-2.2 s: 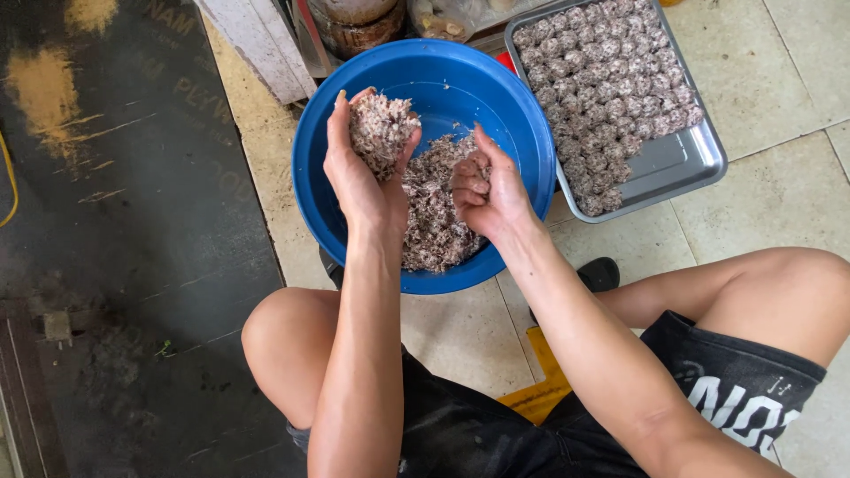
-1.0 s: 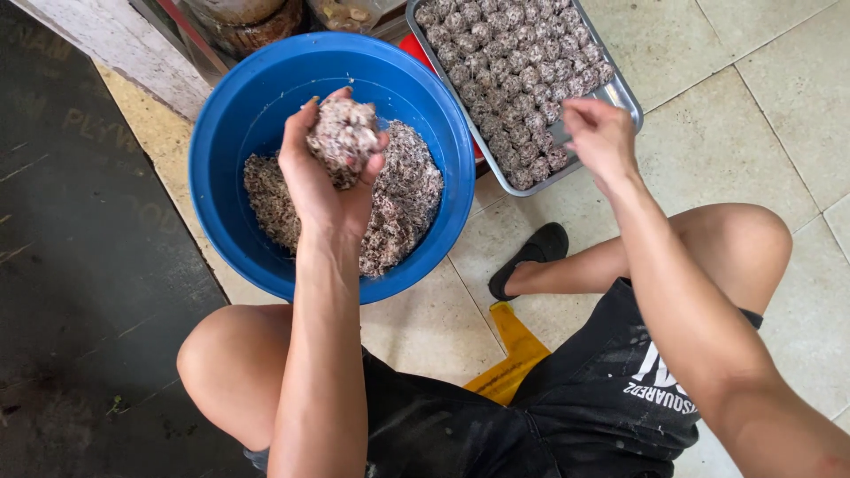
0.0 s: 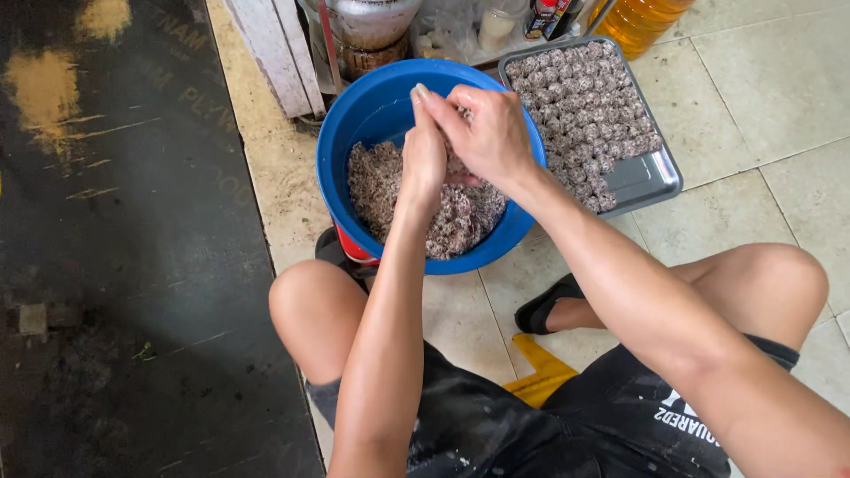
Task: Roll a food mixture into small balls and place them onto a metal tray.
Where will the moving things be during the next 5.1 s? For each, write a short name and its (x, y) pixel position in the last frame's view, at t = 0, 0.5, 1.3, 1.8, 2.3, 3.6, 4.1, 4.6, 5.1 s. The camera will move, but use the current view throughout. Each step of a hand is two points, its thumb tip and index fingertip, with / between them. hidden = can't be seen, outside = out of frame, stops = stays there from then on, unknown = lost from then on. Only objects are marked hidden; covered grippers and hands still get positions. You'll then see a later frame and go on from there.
handful of food mixture: (456, 153) (468, 156) (412, 102) (419, 81) (408, 78) (411, 74) (418, 80) (438, 96) (440, 120)
small speckled food ball: (465, 114) (492, 118) (482, 167) (452, 155) (475, 167) (619, 165) (609, 181) (612, 168) (612, 168)
left hand: (412, 90)/(469, 132) (454, 99)/(484, 114) (391, 55)/(429, 71) (389, 42)/(434, 43) (377, 38)/(419, 37) (387, 27)/(432, 37) (398, 32)/(439, 46) (423, 51)/(464, 54) (412, 70)/(448, 104)
right hand: (426, 101)/(444, 121) (453, 98)/(471, 120) (479, 136)/(470, 137) (461, 140)/(446, 142) (476, 124)/(481, 162) (619, 133)/(614, 155) (612, 176)/(613, 172) (500, 88)/(497, 74) (419, 55)/(431, 86)

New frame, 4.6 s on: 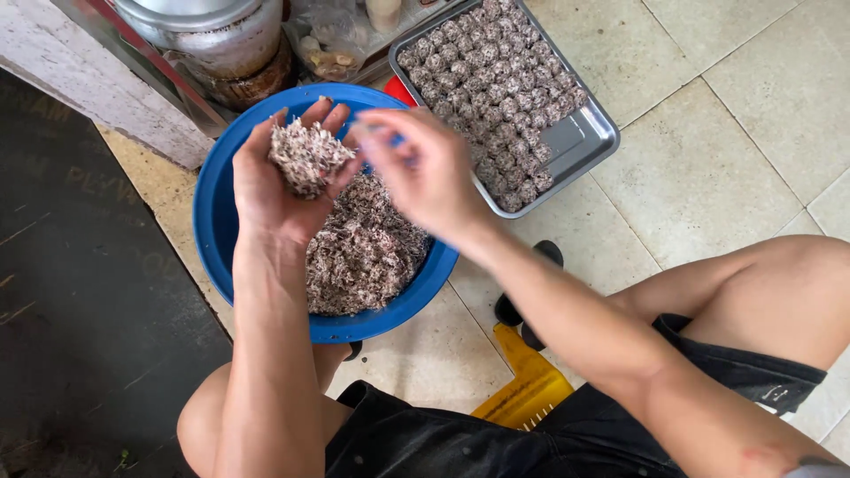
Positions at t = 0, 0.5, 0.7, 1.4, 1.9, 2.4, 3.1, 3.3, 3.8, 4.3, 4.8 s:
handful of food mixture: (308, 155) (319, 180) (311, 180) (265, 159) (265, 157) (265, 163) (320, 179) (297, 175) (300, 174) (291, 165) (294, 167)
small speckled food ball: hidden hidden (250, 164) (258, 206) (313, 225) (330, 213) (278, 195) (280, 198) (303, 226) (341, 213) (310, 217)
left hand: (269, 114)/(320, 100) (271, 132)/(329, 152) (261, 126)/(326, 159) (216, 127)/(279, 127) (214, 121)/(277, 121) (209, 117)/(263, 108) (275, 119)/(321, 149) (239, 119)/(296, 140) (256, 116)/(306, 135) (243, 111)/(297, 122) (247, 113)/(296, 121)
right hand: (364, 137)/(358, 119) (252, 133)/(289, 152) (262, 126)/(310, 162) (349, 106)/(357, 139) (369, 149)/(380, 179) (391, 137)/(372, 171) (320, 163)/(319, 152) (366, 116)/(357, 120) (389, 116)/(397, 166) (391, 150)/(382, 173) (391, 145)/(364, 170)

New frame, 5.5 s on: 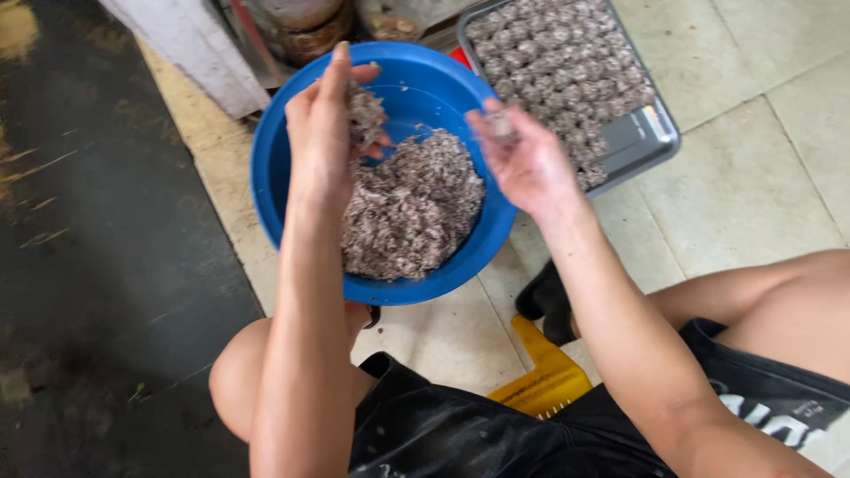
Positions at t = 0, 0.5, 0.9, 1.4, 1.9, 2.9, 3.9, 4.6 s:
handful of food mixture: (365, 117) (386, 114) (383, 117) (409, 129) (412, 141) (367, 101) (344, 91) (342, 88)
small speckled food ball: (501, 127) (613, 166) stops
small speckled food ball: hidden hidden hidden hidden (416, 94) (459, 109) (458, 156) (452, 162)
left hand: (338, 53)/(376, 72) (372, 51)/(402, 80) (370, 53)/(397, 82) (339, 61)/(358, 32) (375, 74)/(425, 127) (346, 56)/(375, 82) (306, 53)/(332, 42) (306, 49)/(350, 67)
right hand: (505, 106)/(489, 114) (623, 134)/(616, 151) (614, 160)/(611, 143) (392, 154)/(385, 109) (375, 70)/(397, 95) (468, 61)/(463, 93) (464, 104)/(464, 143) (447, 110)/(455, 147)

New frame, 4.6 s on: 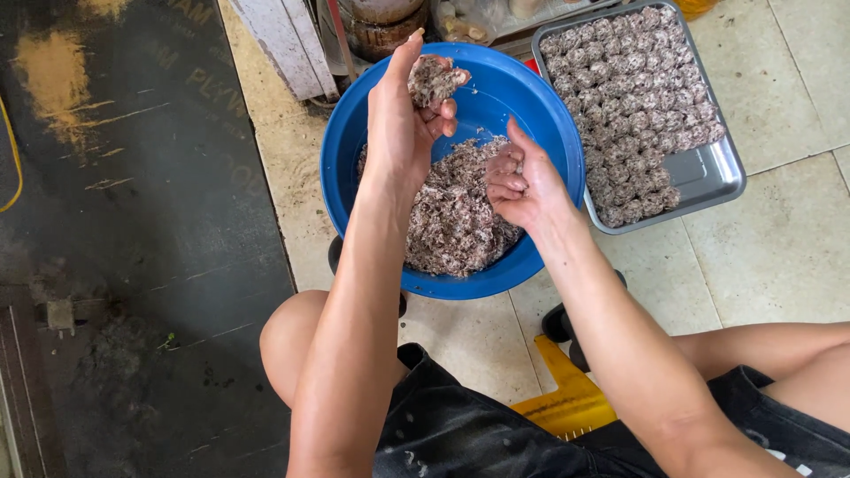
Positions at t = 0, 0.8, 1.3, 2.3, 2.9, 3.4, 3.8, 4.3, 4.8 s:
handful of food mixture: (433, 81) (427, 80) (438, 86) (482, 118) (516, 140) (509, 145) (484, 162) (502, 153) (511, 160)
small speckled food ball: (517, 169) (549, 146) (694, 171) (664, 164) stops
left hand: (410, 39)/(443, 62) (410, 36)/(442, 62) (425, 40)/(446, 66) (449, 54)/(470, 74) (370, 26)/(418, 28) (381, 30)/(423, 32) (388, 30)/(425, 30) (394, 31)/(426, 36) (413, 38)/(435, 45)
right hand: (517, 119)/(517, 155) (580, 109)/(549, 124) (704, 134)/(690, 154) (510, 84)/(482, 96) (528, 82)/(515, 118) (519, 113)/(494, 125) (466, 181)/(466, 169) (494, 133)/(478, 132) (500, 132)/(494, 124)

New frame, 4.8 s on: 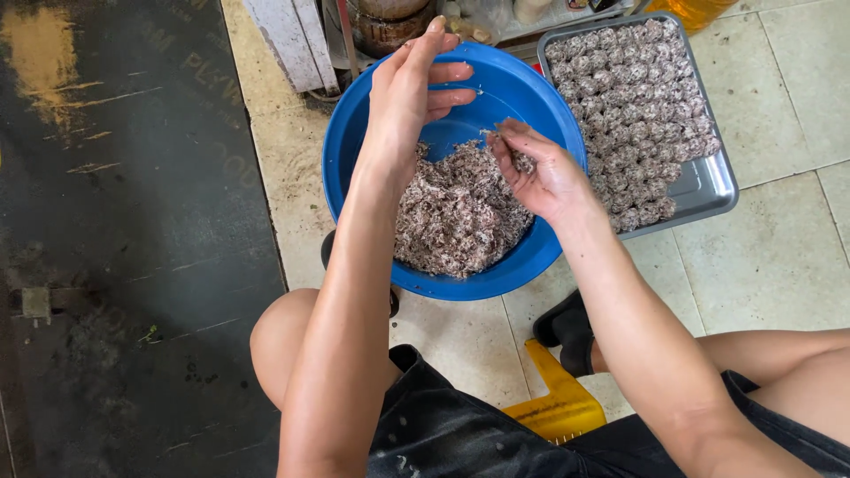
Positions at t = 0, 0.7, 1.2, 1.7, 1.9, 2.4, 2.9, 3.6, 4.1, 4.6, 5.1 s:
handful of food mixture: (522, 159) (531, 153) (518, 147) (511, 154) (528, 162) (614, 149) (659, 189) hidden hidden hidden hidden
large clump of food mixture: hidden hidden hidden hidden hidden hidden hidden hidden hidden (374, 165) (407, 161)
left hand: (435, 28)/(454, 37) (433, 22)/(455, 31) (432, 27)/(453, 34) (433, 28)/(451, 36) (435, 27)/(453, 32) (444, 17)/(463, 30) (457, 24)/(470, 42) (392, 18)/(418, 24) (276, 117)/(321, 148) (272, 130)/(318, 148) (275, 125)/(318, 142)
right hand: (512, 131)/(506, 122) (547, 125)/(522, 133) (535, 118)/(514, 124) (523, 125)/(503, 129) (547, 120)/(526, 145) (639, 115)/(611, 134) (662, 182)/(666, 173) (599, 118)/(593, 104) (404, 126)/(424, 147) (376, 189)/(352, 163) (407, 177)/(399, 145)

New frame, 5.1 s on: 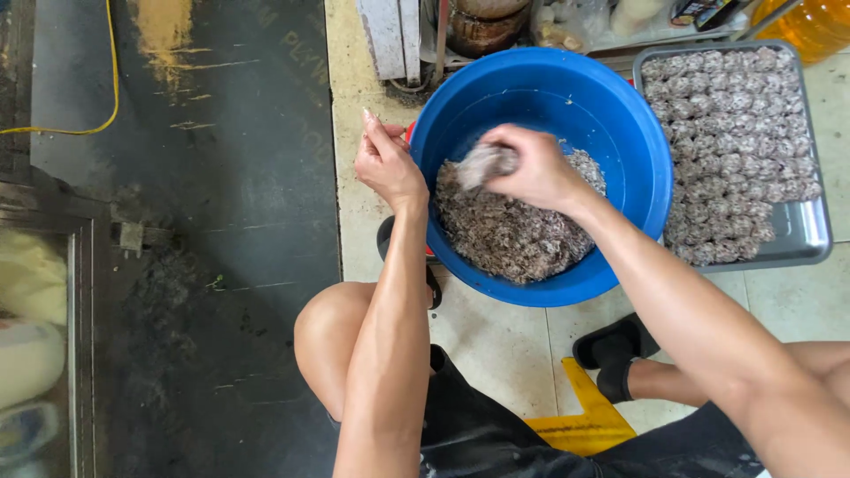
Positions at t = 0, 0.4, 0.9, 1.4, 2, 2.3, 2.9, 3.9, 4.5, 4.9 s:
large clump of food mixture: (486, 165) (525, 175) (548, 148) (562, 205) (577, 205) (576, 209) (576, 209) (565, 194) (575, 197) (558, 189)
small speckled food ball: hidden hidden hidden (608, 155) (635, 145) (634, 141) (643, 148) (658, 152) (636, 150) (623, 149)
left hand: (365, 113)/(401, 135) (376, 106)/(407, 128) (469, 111)/(529, 110) (552, 127)/(592, 146) (576, 149)/(598, 154) (584, 157)/(601, 158) (596, 170)/(602, 156) (573, 144)/(583, 146) (595, 169)/(602, 154) (573, 159)/(576, 153)
right hand: (483, 181)/(481, 147) (513, 202)/(520, 157) (604, 103)/(557, 92) (574, 145)/(585, 156) (599, 125)/(606, 148) (592, 132)/(617, 160) (611, 131)/(588, 145) (683, 84)/(655, 128) (648, 103)/(619, 91) (653, 95)/(590, 131)

